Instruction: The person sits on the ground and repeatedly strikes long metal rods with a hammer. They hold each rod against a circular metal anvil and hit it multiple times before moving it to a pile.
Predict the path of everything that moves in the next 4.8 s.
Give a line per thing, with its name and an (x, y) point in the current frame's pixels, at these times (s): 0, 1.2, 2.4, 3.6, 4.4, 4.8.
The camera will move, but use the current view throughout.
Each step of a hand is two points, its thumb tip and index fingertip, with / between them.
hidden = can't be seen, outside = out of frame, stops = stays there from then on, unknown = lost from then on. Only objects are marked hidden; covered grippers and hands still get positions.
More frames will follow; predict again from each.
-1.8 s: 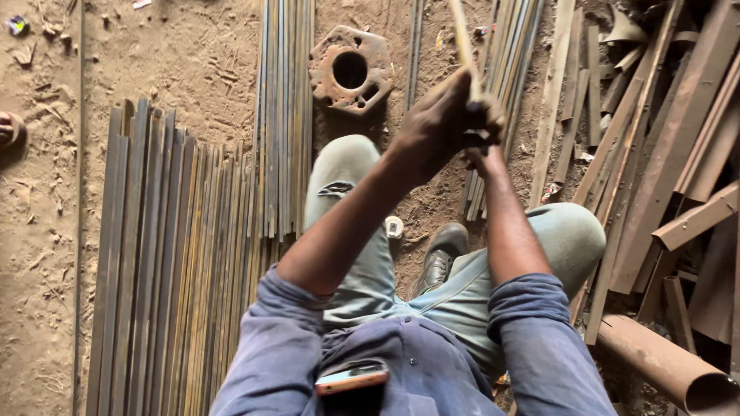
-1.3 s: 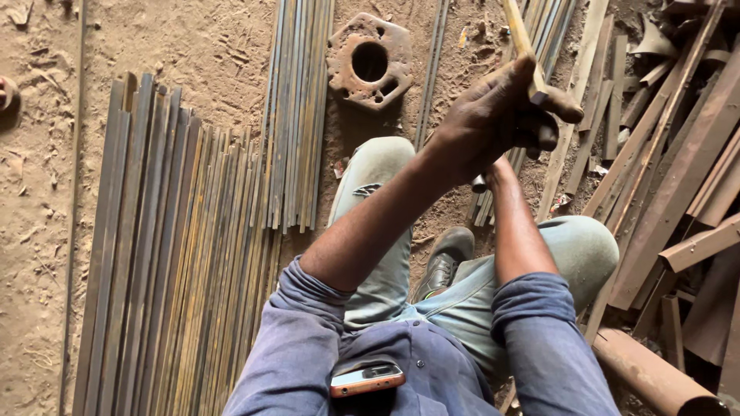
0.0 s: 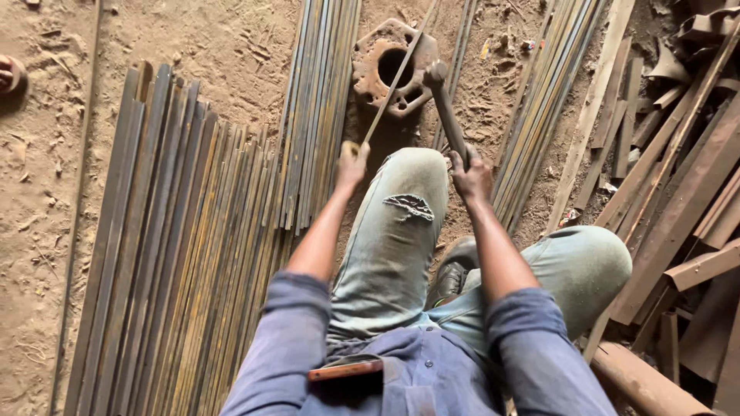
hammer with metal handle: (445, 111) (437, 87) (468, 67) (525, 51) (438, 101) (435, 83)
long thin metal rod: (399, 73) (490, 62) (370, 127) (355, 156) (382, 91) (460, 58)
left hand: (367, 142)/(358, 146) (476, 80)/(511, 95) (317, 245)/(320, 245) (303, 267)/(301, 275) (355, 171)/(354, 170) (436, 114)/(459, 90)
right hand: (456, 156)/(462, 150) (448, 167)/(448, 173) (475, 113)/(462, 119) (511, 84)/(492, 82) (447, 138)/(453, 145) (445, 144)/(448, 151)

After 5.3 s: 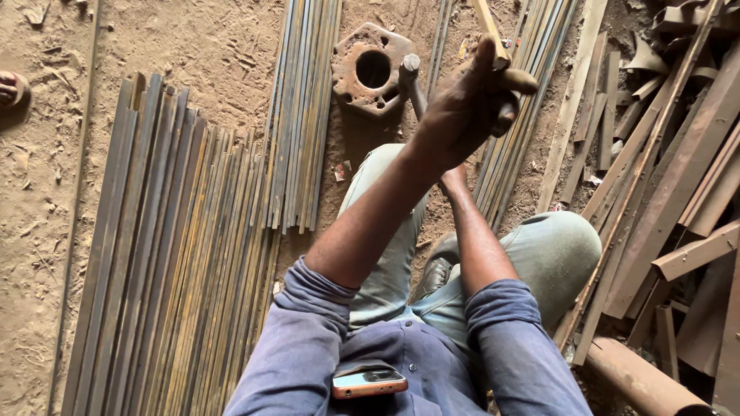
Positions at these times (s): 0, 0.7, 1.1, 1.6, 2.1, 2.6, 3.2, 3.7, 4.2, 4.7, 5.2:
hammer with metal handle: (416, 95) (426, 104) (450, 67) (452, 58) (415, 79) (425, 109) (429, 115) (434, 113) (431, 111) (460, 150) (452, 155)
long thin metal rod: (488, 25) (382, 85) (379, 85) (374, 111) (339, 185) (323, 170) (295, 89) hidden hidden hidden hidden
long thin metal rod: (437, 49) (437, 49) (437, 49) (437, 49) (437, 49) (437, 49) (437, 49) (437, 49) (437, 49) (437, 49) (469, 72)
left hand: (476, 46)/(510, 68) (380, 110)/(380, 130) (351, 159)/(349, 167) (333, 211)/(336, 215) (278, 319)/(281, 326) (297, 257)/(302, 274) (304, 205)/(297, 173) (283, 196)/(279, 175) (386, 105)/(383, 79) (418, 163)/(404, 156) (410, 185)/(405, 185)
right hand: (426, 153)/(434, 144) (440, 133)/(433, 158) (452, 121)/(441, 129) (466, 104)/(449, 124) (439, 123)/(434, 133) (441, 142)/(438, 162) (449, 146)/(447, 156) (452, 141)/(459, 165) (451, 135)/(455, 155) (465, 179)/(459, 195) (459, 180)/(447, 198)

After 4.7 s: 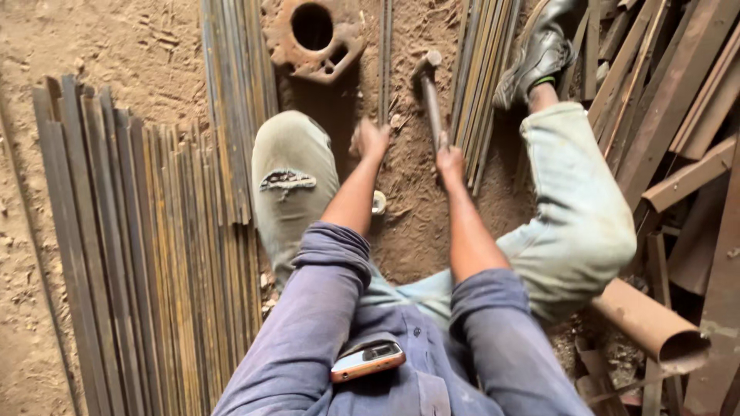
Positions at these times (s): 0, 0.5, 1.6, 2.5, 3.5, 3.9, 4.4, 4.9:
hammer with metal handle: (431, 104) (423, 111) (436, 132) (433, 129) (465, 22) (367, 39) (379, 68) (375, 87)
long thin metal rod: (383, 64) (378, 58) outside outside (329, 23) (331, 24) (333, 42) (295, 82)
left hand: (387, 128)/(372, 122) (384, 151)/(380, 152) outside/(429, 40) outside/(434, 17) (320, 99)/(312, 104) (325, 88)/(311, 89) (321, 130)/(328, 143) (302, 161)/(316, 170)
right hand: (441, 136)/(438, 153) (434, 137)/(425, 158) (442, 137)/(437, 155) (442, 140)/(437, 155) (433, 107)/(414, 99) (393, 93)/(395, 100) (396, 111)/(402, 115) (399, 131)/(408, 123)

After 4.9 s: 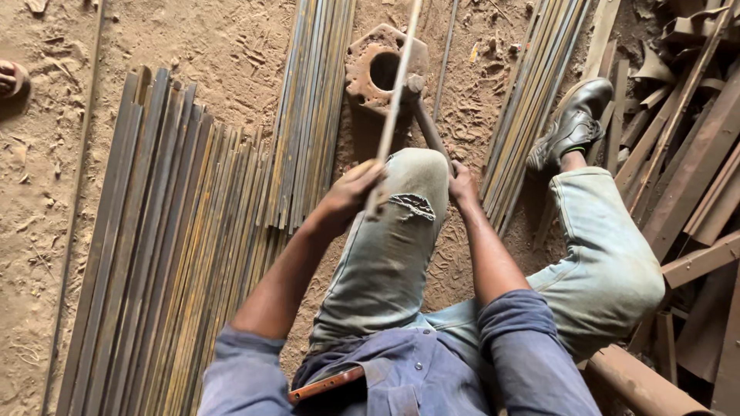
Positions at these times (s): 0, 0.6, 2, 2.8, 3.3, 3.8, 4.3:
hammer with metal handle: (428, 127) (423, 114) (470, 57) (436, 114) (445, 124) (426, 100) (424, 102)
long thin metal rod: (395, 102) (492, 49) (369, 128) (366, 103) (441, 84) (506, 62) (485, 66)
left hand: (377, 170)/(385, 181) (483, 61)/(514, 69) (311, 258)/(314, 260) (333, 211)/(330, 199) (428, 113)/(457, 87) (488, 72)/(526, 69) (468, 74)/(503, 73)
right hand: (442, 169)/(449, 164) (445, 173)/(449, 173) (472, 107)/(461, 123) (450, 152)/(448, 156) (451, 158)/(446, 161) (443, 165)/(447, 162) (444, 165)/(450, 159)

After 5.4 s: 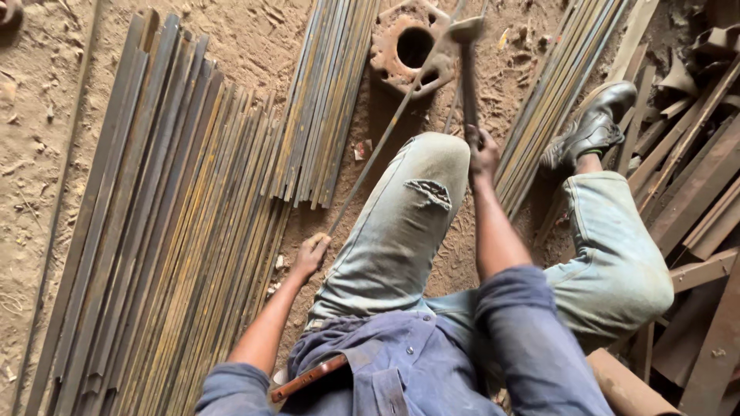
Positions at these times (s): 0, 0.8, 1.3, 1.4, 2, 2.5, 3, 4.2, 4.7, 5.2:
hammer with metal handle: (468, 81) (438, 90) (439, 108) (439, 109) (498, 71) (456, 79) (452, 112) (481, 103) (501, 57) (551, 34)
long thin metal rod: (395, 118) (523, 59) (567, 42) (567, 42) (406, 79) (406, 82) (447, 90) (415, 45) (401, 98) (378, 129)
left hand: (329, 238)/(331, 244) (505, 102)/(542, 65) (549, 68)/(583, 108) (549, 66)/(585, 106) (370, 160)/(369, 172) (371, 168)/(369, 173) (430, 141)/(445, 153) (386, 109)/(389, 122) (335, 204)/(337, 211) (311, 242)/(315, 248)
right hand: (473, 131)/(470, 137) (457, 157)/(468, 148) (455, 160)/(462, 148) (454, 161)/(460, 149) (493, 131)/(479, 139) (461, 124)/(460, 136) (458, 145)/(463, 151) (481, 148)/(470, 162) (493, 106)/(481, 113) (532, 71)/(509, 72)

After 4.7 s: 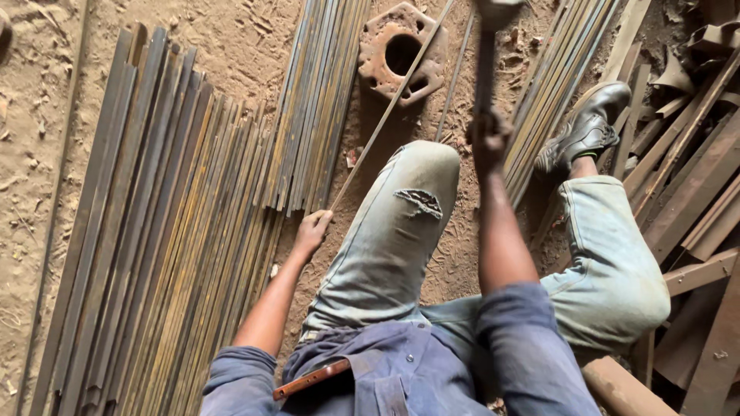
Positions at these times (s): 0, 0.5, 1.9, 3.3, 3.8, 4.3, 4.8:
hammer with metal handle: (487, 64) (534, 41) (486, 157) hidden (482, 140) (514, 80) (465, 109)
long thin metal rod: (392, 106) (370, 138) (418, 39) (525, 67) (412, 110) (401, 98) (398, 106)
left hand: (329, 213)/(332, 220) (307, 252)/(311, 257) (382, 130)/(383, 139) (519, 84)/(537, 126) (407, 149)/(398, 168) (355, 187)/(356, 202) (349, 200)/(352, 212)
right hand: (481, 112)/(470, 119) (516, 77)/(495, 79) (480, 182)/(471, 191) (476, 179)/(465, 197) (482, 169)/(470, 190) (492, 134)/(481, 129) (459, 157)/(467, 157)

